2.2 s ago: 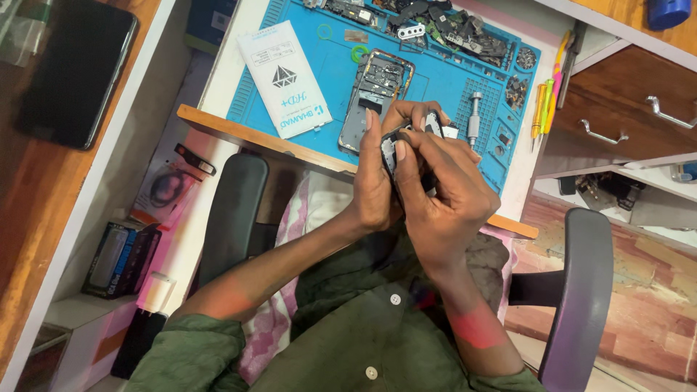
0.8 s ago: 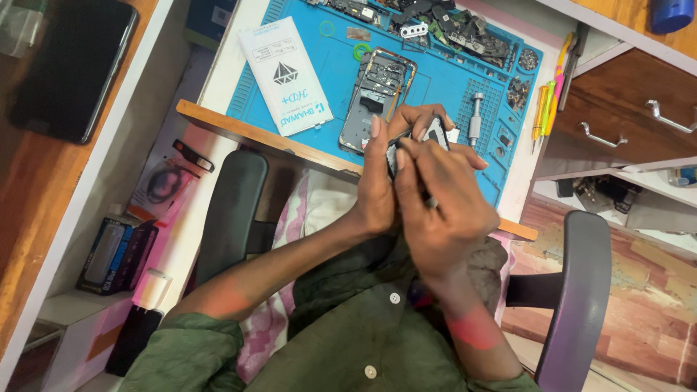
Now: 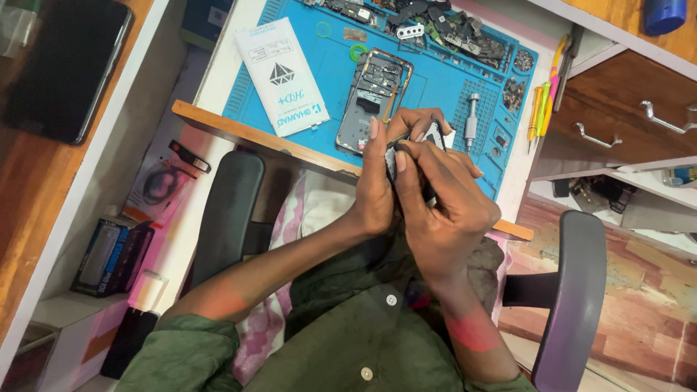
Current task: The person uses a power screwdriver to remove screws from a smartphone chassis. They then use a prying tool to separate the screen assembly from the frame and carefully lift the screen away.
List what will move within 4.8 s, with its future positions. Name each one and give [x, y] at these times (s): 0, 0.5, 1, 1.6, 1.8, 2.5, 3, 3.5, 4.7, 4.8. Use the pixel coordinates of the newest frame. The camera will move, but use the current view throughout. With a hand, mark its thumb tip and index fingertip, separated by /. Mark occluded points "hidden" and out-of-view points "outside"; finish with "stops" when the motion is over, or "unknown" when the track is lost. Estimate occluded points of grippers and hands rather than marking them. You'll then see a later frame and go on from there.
silver and black smartphone screen assembly: [425, 187] [428, 192] [425, 191] [424, 191] [423, 191] [422, 193] [422, 193] [422, 195] [425, 201] [425, 201]
right hand: [403, 156]/[413, 144] [406, 162]/[415, 147] [398, 160]/[411, 145] [401, 158]/[413, 142] [400, 157]/[412, 141] [393, 162]/[404, 150] [391, 164]/[402, 151] [395, 166]/[403, 151] [410, 165]/[423, 148] [409, 164]/[422, 150]

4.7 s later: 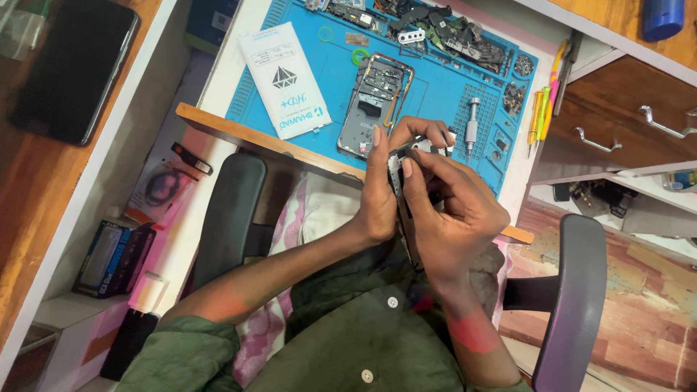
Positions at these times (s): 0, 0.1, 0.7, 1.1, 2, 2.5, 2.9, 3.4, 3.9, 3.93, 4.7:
left hand: [373, 127]/[434, 145] [372, 126]/[435, 143] [374, 128]/[435, 146] [372, 130]/[429, 154] [374, 130]/[456, 127] [383, 132]/[449, 143] [377, 133]/[455, 131] [363, 130]/[453, 139] [367, 122]/[456, 132] [365, 123]/[456, 132] [369, 120]/[452, 140]
right hand: [411, 166]/[425, 150] [411, 166]/[424, 151] [413, 165]/[426, 150] [396, 172]/[408, 161] [408, 162]/[418, 154] [416, 157]/[425, 148] [411, 166]/[424, 155] [390, 173]/[401, 163] [398, 160]/[412, 147] [398, 161]/[411, 147] [404, 157]/[412, 143]

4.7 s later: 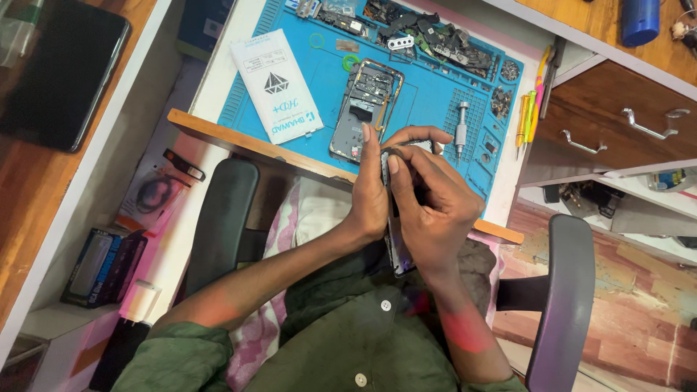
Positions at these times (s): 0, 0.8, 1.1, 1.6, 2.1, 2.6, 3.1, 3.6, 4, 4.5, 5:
silver and black smartphone screen assembly: [414, 207] [415, 212] [413, 211] [415, 213] [416, 214] [416, 215] [415, 219] stops
left hand: [360, 124]/[442, 142] [365, 120]/[445, 142] [368, 122]/[444, 145] [372, 121]/[448, 146] [371, 126]/[443, 152] [379, 127]/[453, 152] [377, 127]/[450, 156] [376, 125]/[452, 154] [377, 127]/[451, 159] [378, 127]/[457, 154] [381, 128]/[458, 161]
right hand: [395, 160]/[403, 146] [399, 160]/[403, 144] [394, 156]/[402, 141] [403, 158]/[410, 142] [395, 168]/[401, 152] [409, 164]/[419, 150] [404, 167]/[411, 155] [404, 166]/[415, 151] [397, 174]/[406, 160] [410, 165]/[419, 148] [406, 168]/[418, 155]

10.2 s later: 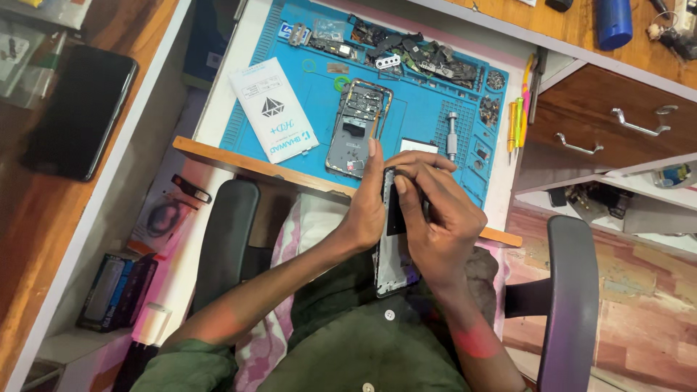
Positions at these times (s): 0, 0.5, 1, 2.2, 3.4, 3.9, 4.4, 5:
left hand: [369, 144]/[441, 169] [369, 147]/[439, 170] [370, 145]/[432, 168] [359, 128]/[452, 168] [370, 138]/[440, 169] [370, 139]/[440, 169] [370, 144]/[436, 175] [372, 146]/[436, 175]
right hand: [401, 179]/[408, 163] [395, 181]/[407, 164] [396, 174]/[406, 164] [663, 180]/[669, 178] [398, 178]/[406, 161] [396, 177]/[404, 161] stops

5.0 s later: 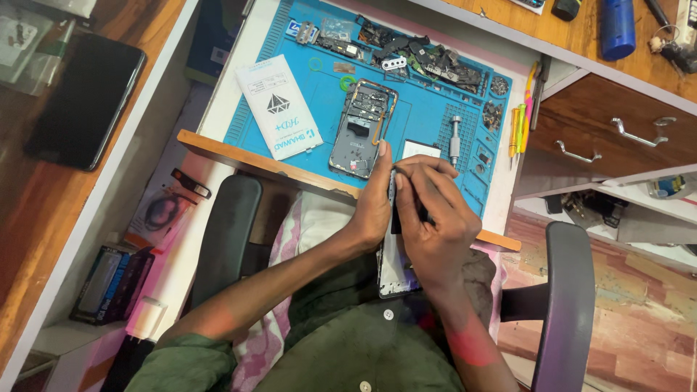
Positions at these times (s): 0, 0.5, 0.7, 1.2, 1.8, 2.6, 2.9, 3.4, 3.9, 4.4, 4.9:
silver and black smartphone screen assembly: [411, 232] [411, 233] [411, 234] [409, 237] [407, 237] [410, 240] [406, 241] [408, 242] [396, 242] stops
left hand: [381, 145]/[443, 176] [377, 147]/[423, 156] [384, 149]/[445, 179] [385, 147]/[445, 179] [386, 151]/[434, 175] [384, 154]/[438, 180] [382, 150]/[429, 169] [384, 152]/[429, 174] [386, 144]/[437, 175] [390, 143]/[443, 179] [387, 148]/[432, 173]
right hand: [402, 179]/[410, 163] [409, 174]/[416, 158] [407, 178]/[417, 162] [398, 183]/[404, 168] [403, 182]/[412, 166] [404, 185]/[414, 172] [404, 188]/[410, 174] [411, 182]/[417, 170] [404, 189]/[410, 177] [398, 198]/[405, 185] [403, 196]/[408, 183]

